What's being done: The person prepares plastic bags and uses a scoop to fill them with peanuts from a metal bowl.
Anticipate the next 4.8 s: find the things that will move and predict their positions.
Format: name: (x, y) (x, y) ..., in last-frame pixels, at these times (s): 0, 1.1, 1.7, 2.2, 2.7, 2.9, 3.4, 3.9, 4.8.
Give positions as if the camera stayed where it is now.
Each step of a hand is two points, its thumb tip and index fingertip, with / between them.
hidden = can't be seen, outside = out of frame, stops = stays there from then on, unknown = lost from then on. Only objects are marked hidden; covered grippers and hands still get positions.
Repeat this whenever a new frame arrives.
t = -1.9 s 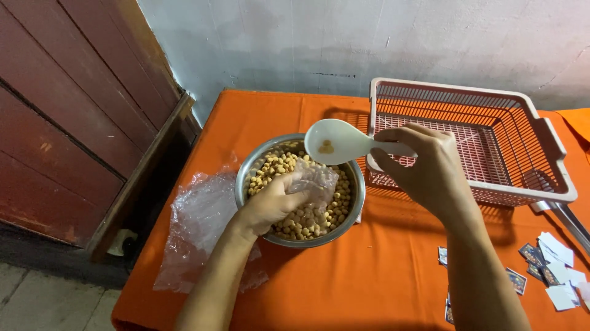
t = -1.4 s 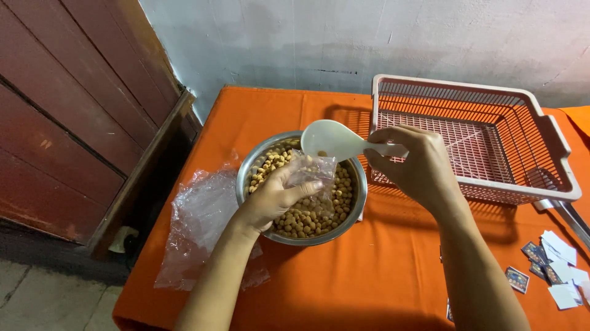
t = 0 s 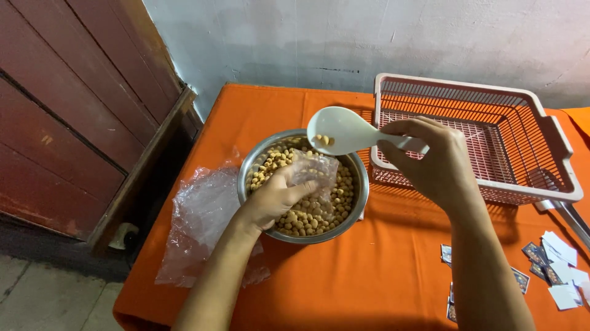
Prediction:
white plastic scoop: (348, 132) (338, 128) (341, 186) (344, 134) (342, 162) (326, 195) (343, 163) (337, 140) (327, 204)
small clear plastic bag with peanuts: (314, 179) (313, 177) (303, 165) (318, 187) (309, 176) (306, 169) (308, 175) (316, 183) (296, 159)
left hand: (318, 181)/(317, 163) (332, 185)/(333, 161) (311, 169)/(309, 150) (327, 186)/(332, 175) (322, 181)/(325, 160) (321, 177)/(320, 156) (322, 181)/(324, 162) (328, 183)/(329, 166) (310, 158)/(306, 143)
right hand: (379, 148)/(380, 132) (372, 148)/(379, 138) (368, 181)/(365, 175) (375, 148)/(373, 135) (363, 166)/(363, 159) (347, 191)/(350, 185) (369, 173)/(367, 159) (367, 158)/(372, 145) (351, 198)/(355, 190)

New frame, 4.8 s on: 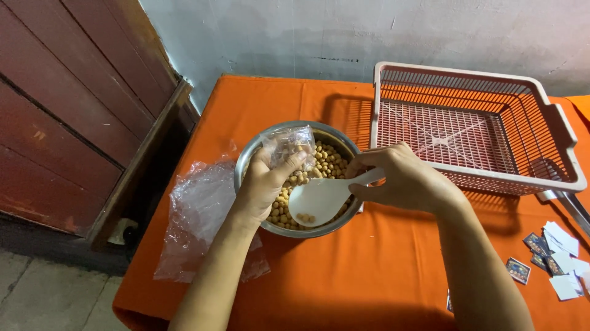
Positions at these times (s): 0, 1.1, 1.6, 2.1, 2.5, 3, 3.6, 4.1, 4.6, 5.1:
white plastic scoop: (326, 198) (335, 119) (323, 190) (351, 125) (330, 130) (319, 197) (343, 131) (338, 132) (319, 201) (347, 122)
small clear plastic bag with peanuts: (293, 153) (314, 175) (284, 148) (317, 182) (312, 176) (297, 158) (313, 183) (315, 176) (299, 159) (316, 177)
left hand: (308, 152)/(304, 136) (323, 183)/(322, 161) (295, 151)/(282, 132) (328, 183)/(326, 168) (324, 172)/(329, 159) (309, 159)/(306, 136) (325, 180)/(329, 171) (320, 185)/(322, 161) (317, 164)/(313, 141) (328, 185)/(328, 159)
right hand: (351, 192)/(355, 183) (369, 137)/(378, 129) (352, 183)/(348, 176) (379, 138)/(383, 124) (363, 145)/(368, 133) (341, 190)/(341, 180) (374, 146)/(376, 131) (364, 148)/(367, 138) (344, 192)/(340, 185) (377, 138)/(379, 122)

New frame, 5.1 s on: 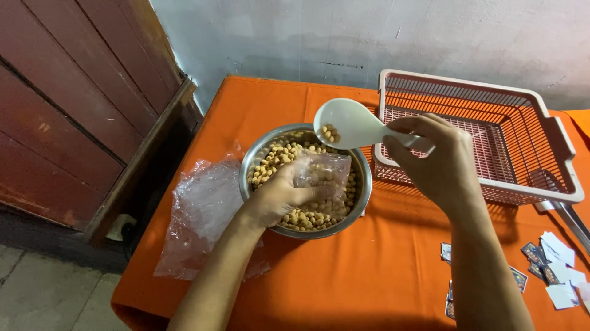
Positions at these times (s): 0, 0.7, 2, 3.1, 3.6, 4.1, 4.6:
white plastic scoop: (355, 126) (346, 158) (350, 125) (360, 130) (350, 123) (348, 120) (329, 198)
small clear plastic bag with peanuts: (323, 178) (316, 172) (320, 177) (319, 176) (322, 176) (319, 173) (300, 147)
left hand: (335, 187)/(335, 161) (331, 168)/(333, 150) (342, 189)/(340, 161) (337, 189)/(338, 165) (342, 201)/(341, 162) (339, 184)/(339, 160) (330, 167)/(304, 133)
right hand: (384, 143)/(387, 127) (370, 166)/(370, 158) (381, 142)/(384, 129) (398, 144)/(403, 137) (386, 142)/(395, 135) (387, 138)/(393, 132) (355, 191)/(352, 188)

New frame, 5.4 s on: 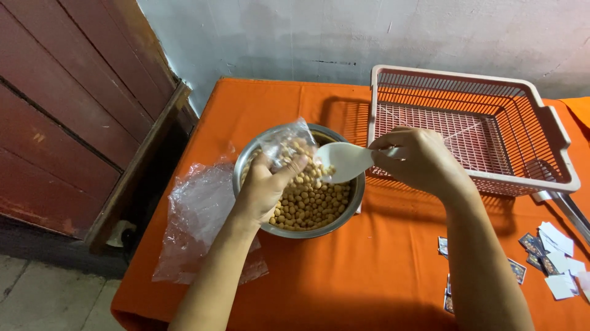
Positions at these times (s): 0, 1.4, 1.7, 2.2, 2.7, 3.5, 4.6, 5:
white plastic scoop: (347, 161) (316, 196) (327, 192) (352, 129) (330, 146) (320, 198) (315, 197) (344, 149)
small clear plastic bag with peanuts: (291, 152) (292, 152) (281, 147) (314, 180) (316, 185) (290, 152) (278, 148) (289, 157)
left hand: (317, 159)/(301, 141) (315, 158)/(307, 138) (310, 156)/(296, 134) (323, 182)/(325, 165) (332, 181)/(338, 175) (314, 166)/(296, 135) (302, 153)/(281, 126) (314, 167)/(307, 144)
right hand: (375, 160)/(377, 152) (336, 190)/(344, 186) (349, 185)/(344, 180) (381, 142)/(379, 126) (360, 158)/(358, 140) (342, 189)/(342, 187) (336, 188)/(330, 181) (371, 155)/(367, 143)

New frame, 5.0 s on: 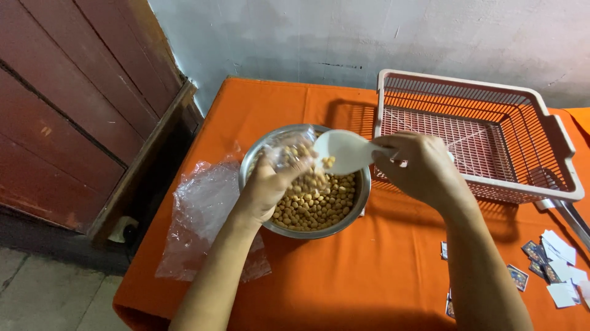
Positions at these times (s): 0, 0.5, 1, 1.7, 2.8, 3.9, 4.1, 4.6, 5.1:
white plastic scoop: (350, 152) (342, 140) (340, 152) (317, 198) (357, 135) (326, 203) (332, 192) (344, 180) (359, 151)
small clear plastic bag with peanuts: (297, 157) (320, 183) (315, 177) (293, 151) (320, 183) (296, 152) (294, 152) (281, 144) (307, 164)
left hand: (322, 168)/(315, 145) (334, 202)/(331, 173) (333, 186)/(330, 161) (318, 157)/(305, 135) (332, 195)/(330, 165) (314, 170)/(295, 144) (312, 166)/(294, 140) (302, 159)/(284, 138) (319, 179)/(316, 145)
right hand: (377, 158)/(374, 146) (375, 157)/(370, 134) (367, 160)/(365, 149) (336, 197)/(330, 187) (390, 148)/(383, 131) (347, 198)/(340, 191) (352, 187)/(349, 182) (363, 174)/(366, 174) (392, 151)/(382, 149)

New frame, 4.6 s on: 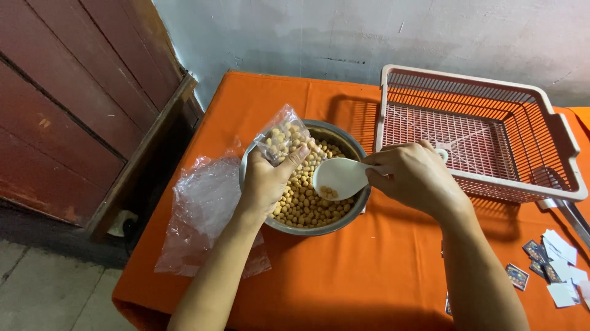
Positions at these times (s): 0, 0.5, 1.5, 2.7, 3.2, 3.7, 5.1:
white plastic scoop: (347, 177) (362, 147) (351, 150) (326, 192) stops
small clear plastic bag with peanuts: (284, 139) (310, 159) (330, 180) (441, 229) (412, 205) (407, 207) (433, 242)
empty clear plastic bag: hidden hidden hidden (235, 256) (235, 256) (235, 256) (333, 262)
left hand: (305, 155)/(287, 133) (322, 175)/(319, 141) (345, 211)/(344, 166) outside unknown
right hand: (367, 171)/(369, 171) (397, 148)/(387, 146) (382, 162)/(377, 148) (447, 218)/(441, 211) (418, 183)/(421, 181) (401, 213)/(406, 202) (359, 289)/(356, 285)

